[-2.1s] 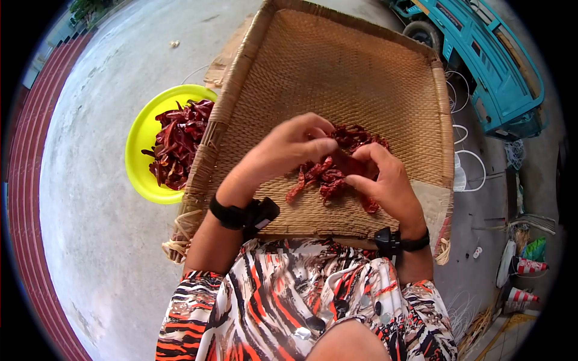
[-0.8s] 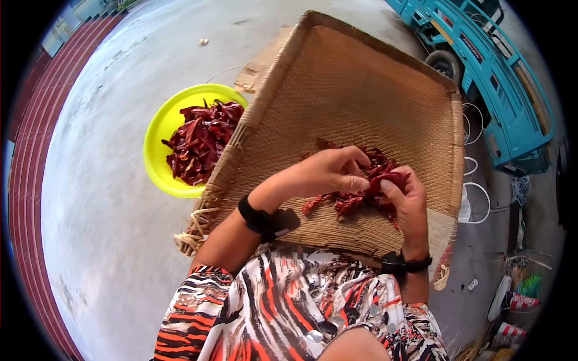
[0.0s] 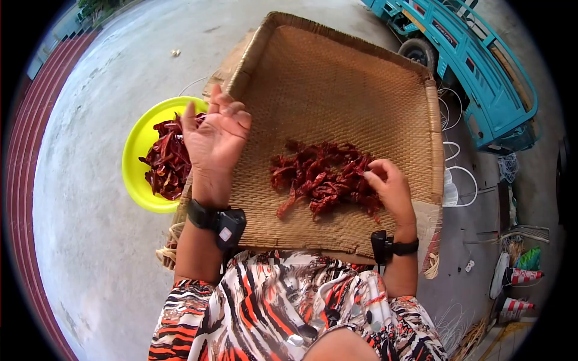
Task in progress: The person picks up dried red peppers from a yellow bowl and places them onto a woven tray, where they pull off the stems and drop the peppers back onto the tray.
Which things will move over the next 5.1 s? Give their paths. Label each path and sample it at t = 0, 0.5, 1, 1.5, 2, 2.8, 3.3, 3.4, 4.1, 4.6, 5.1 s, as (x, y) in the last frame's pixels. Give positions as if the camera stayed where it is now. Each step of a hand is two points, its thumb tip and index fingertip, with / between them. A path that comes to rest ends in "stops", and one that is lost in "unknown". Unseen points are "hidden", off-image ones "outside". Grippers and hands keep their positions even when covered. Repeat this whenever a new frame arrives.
dried red pepper: hidden hidden hidden (329, 194) (328, 179) hidden hidden hidden hidden hidden hidden
wrinkled orange-red dried pepper: (286, 206) (286, 206) (286, 206) (286, 206) (286, 206) (284, 208) (307, 163) (313, 167) (198, 106) hidden hidden
left hand: (190, 101)/(216, 84) (335, 167)/(331, 151) (207, 97)/(216, 95) (257, 107)/(260, 98) (323, 167)/(318, 168) (146, 106)/(157, 98) (307, 155)/(306, 146) (311, 162)/(310, 156) (187, 109)/(205, 99) (264, 110)/(271, 110) (320, 171)/(319, 162)
right hand: (368, 175)/(372, 169) (344, 178)/(345, 171) (334, 205)/(329, 193) (336, 201)/(335, 189) (335, 190)/(339, 179) (295, 206)/(290, 199) (303, 182)/(302, 173) (309, 174)/(309, 166) (372, 152)/(369, 144) (336, 193)/(334, 180) (345, 179)/(346, 172)

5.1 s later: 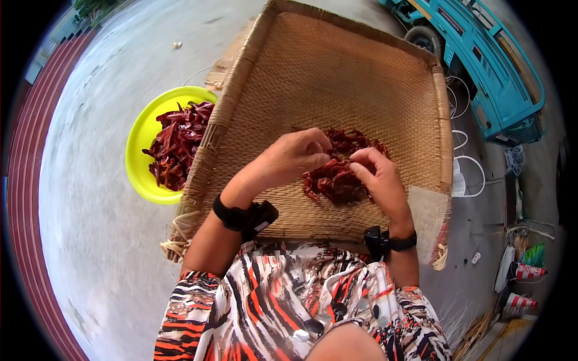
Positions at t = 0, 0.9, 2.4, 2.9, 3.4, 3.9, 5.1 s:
dark red dried pepper: (337, 162) (333, 134) hidden hidden hidden hidden hidden
dried red pepper: hidden hidden hidden (375, 157) (336, 151) (186, 115) hidden
left hand: (327, 159)/(326, 149) (319, 120)/(323, 127) (227, 94)/(234, 94) (233, 93)/(236, 89) (334, 150)/(336, 144) (198, 97)/(213, 78) (300, 157)/(299, 151)
right hand: (353, 166)/(354, 159) (377, 145)/(372, 138) (387, 143)/(385, 139) (377, 159)/(374, 149) (340, 164)/(342, 155) (381, 146)/(380, 141) (334, 160)/(335, 148)

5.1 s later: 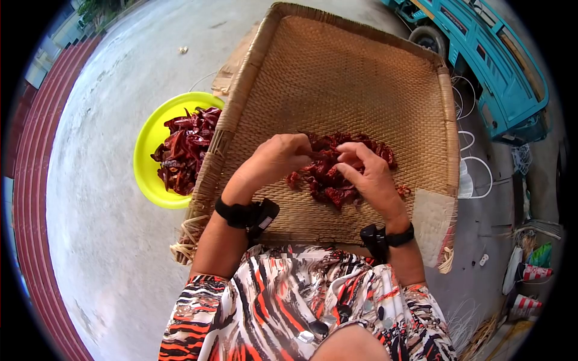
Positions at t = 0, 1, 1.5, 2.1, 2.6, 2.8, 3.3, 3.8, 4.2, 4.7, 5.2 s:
dried red pepper: hidden hidden hidden hidden (331, 159) (331, 160) (225, 89) hidden hidden hidden hidden
left hand: (306, 162)/(305, 156) (294, 168)/(291, 164) (300, 138)/(293, 135) (251, 99)/(254, 96) (329, 167)/(329, 157) (329, 169)/(330, 161) (223, 93)/(224, 86) (308, 147)/(310, 140) (327, 170)/(331, 157) (314, 204)/(310, 190) (312, 181)/(312, 175)
right hand: (340, 165)/(341, 152) (333, 167)/(329, 160) (337, 164)/(334, 158) (325, 178)/(324, 162) (336, 163)/(340, 158) (335, 163)/(336, 160) (353, 155)/(357, 149) (335, 179)/(335, 167) (339, 164)/(339, 149) (346, 160)/(345, 153) (342, 169)/(339, 162)

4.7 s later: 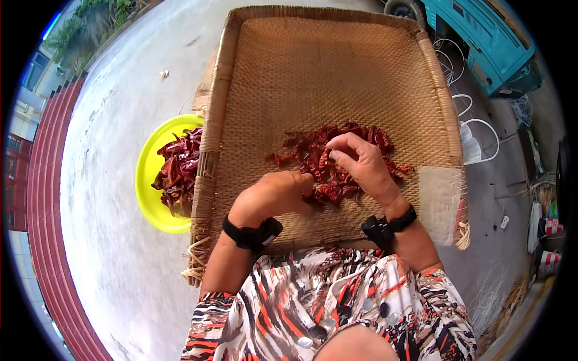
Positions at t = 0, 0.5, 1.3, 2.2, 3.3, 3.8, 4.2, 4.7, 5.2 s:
small red dried pepper: hidden hidden hidden hidden (326, 161) (312, 153) (204, 112) hidden hidden
small red dried pepper: hidden hidden hidden hidden hidden hidden hidden (316, 139) (209, 114)
left hand: (309, 206)/(303, 193) (302, 184)/(302, 177) (275, 129)/(275, 121) (200, 120)/(183, 109) (208, 125)/(192, 113) (305, 158)/(300, 154) (201, 116)/(214, 114) (300, 136)/(299, 131) (210, 116)/(215, 115)
right hand: (332, 155)/(330, 149) (329, 165)/(325, 159) (323, 169)/(328, 159) (306, 171)/(302, 153) (328, 164)/(322, 152) (316, 158)/(314, 150) (327, 144)/(327, 142) (325, 140)/(330, 136) (318, 150)/(313, 141)

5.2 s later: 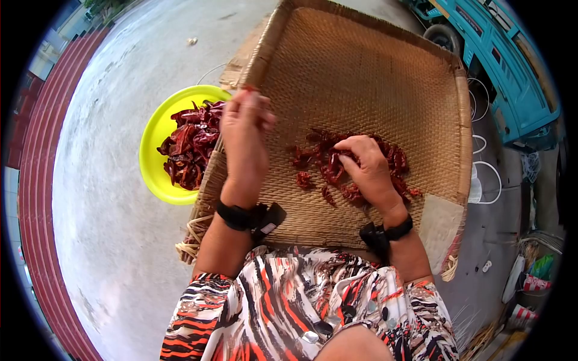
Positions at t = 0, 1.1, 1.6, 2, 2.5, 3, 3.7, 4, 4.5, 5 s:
bright red dried pepper: hidden (341, 154) (253, 84) hidden hidden hidden hidden hidden hidden hidden
dark red dried pepper: hidden hidden hidden hidden (336, 142) (267, 92) hidden hidden hidden hidden
dried red pepper: hidden hidden hidden hidden hidden hidden (355, 151) (340, 151) (340, 157) (197, 96)
left hand: (250, 93)/(255, 94) (336, 162)/(336, 154) (248, 91)/(250, 90) (210, 98)/(225, 95) (331, 143)/(329, 136) (256, 96)/(256, 94) (311, 130)/(313, 123) (336, 155)/(334, 150) (339, 155)/(331, 154) (193, 104)/(194, 103)
right hand: (344, 155)/(342, 145) (346, 151)/(346, 150) (347, 146)/(344, 140) (326, 160)/(323, 145) (345, 149)/(341, 139) (387, 135)/(387, 124) (358, 156)/(352, 146) (343, 158)/(347, 143) (335, 162)/(340, 151) (351, 154)/(352, 137)

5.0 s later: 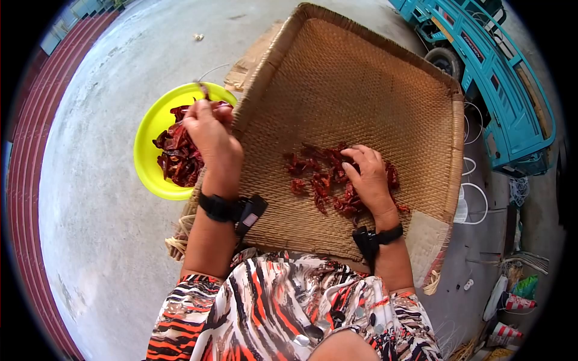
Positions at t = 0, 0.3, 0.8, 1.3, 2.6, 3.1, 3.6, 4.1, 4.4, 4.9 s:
dried red pepper: hidden hidden hidden hidden (329, 170) (211, 104) hidden hidden hidden hidden
small red dried pepper: hidden hidden hidden hidden hidden hidden (360, 157) (315, 126) (216, 93) hidden
left hand: (200, 99)/(201, 99) (239, 95)/(232, 85) (314, 150)/(314, 141) (316, 155)/(315, 148) (329, 178)/(330, 169) (203, 106)/(232, 95) (310, 133)/(311, 131) (306, 124)/(309, 129) (212, 100)/(208, 95) (328, 153)/(330, 148)
right hand: (346, 166)/(348, 150) (341, 171)/(341, 154) (338, 169)/(341, 150) (343, 164)/(344, 159) (329, 169)/(337, 165) (386, 155)/(392, 147) (361, 163)/(365, 154) (384, 160)/(392, 149) (396, 182)/(406, 176) (396, 167)/(401, 163)

